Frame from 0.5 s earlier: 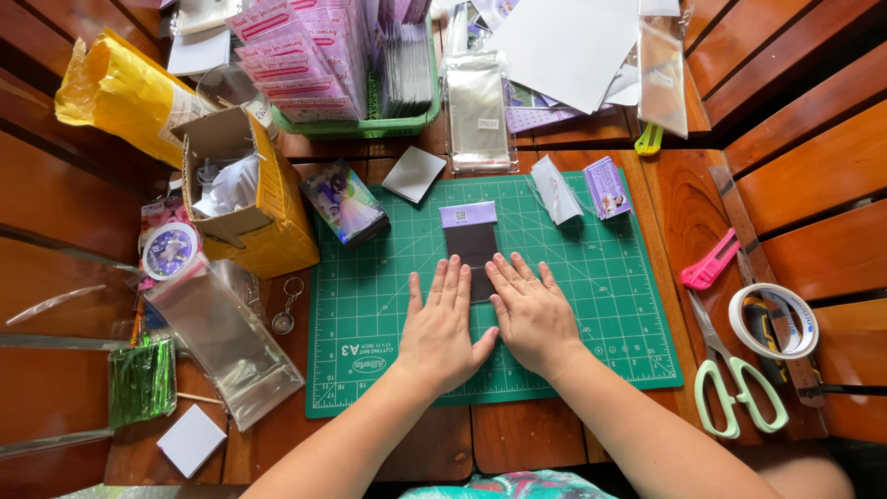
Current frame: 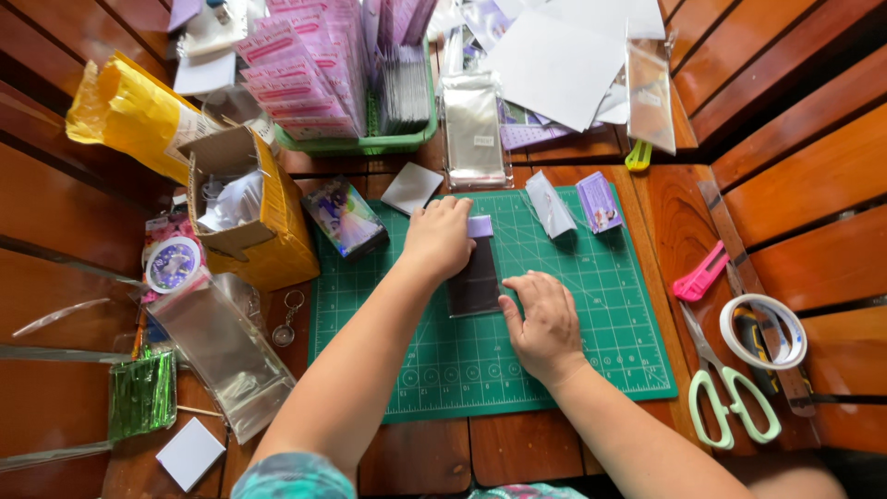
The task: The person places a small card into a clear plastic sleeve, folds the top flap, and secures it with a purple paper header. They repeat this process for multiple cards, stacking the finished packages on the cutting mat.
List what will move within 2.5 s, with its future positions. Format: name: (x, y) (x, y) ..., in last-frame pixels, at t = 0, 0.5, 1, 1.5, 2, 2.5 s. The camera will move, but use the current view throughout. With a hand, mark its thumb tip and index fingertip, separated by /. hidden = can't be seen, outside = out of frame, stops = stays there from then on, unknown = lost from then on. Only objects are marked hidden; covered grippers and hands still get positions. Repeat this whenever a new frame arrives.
sleeved card with purple header: (473, 268) (475, 279) (526, 317) (512, 235) (394, 66) (377, 83)
left hand: (473, 249)/(468, 203) (488, 250)/(485, 232) (523, 297)/(541, 231) (453, 230)/(439, 219) (490, 266)/(478, 237) (486, 267)/(476, 260)
right hand: (499, 301)/(505, 284) (545, 276)/(544, 261) (525, 348)/(480, 332) (540, 256)/(543, 235) (403, 75)/(397, 64) (391, 96)/(380, 99)

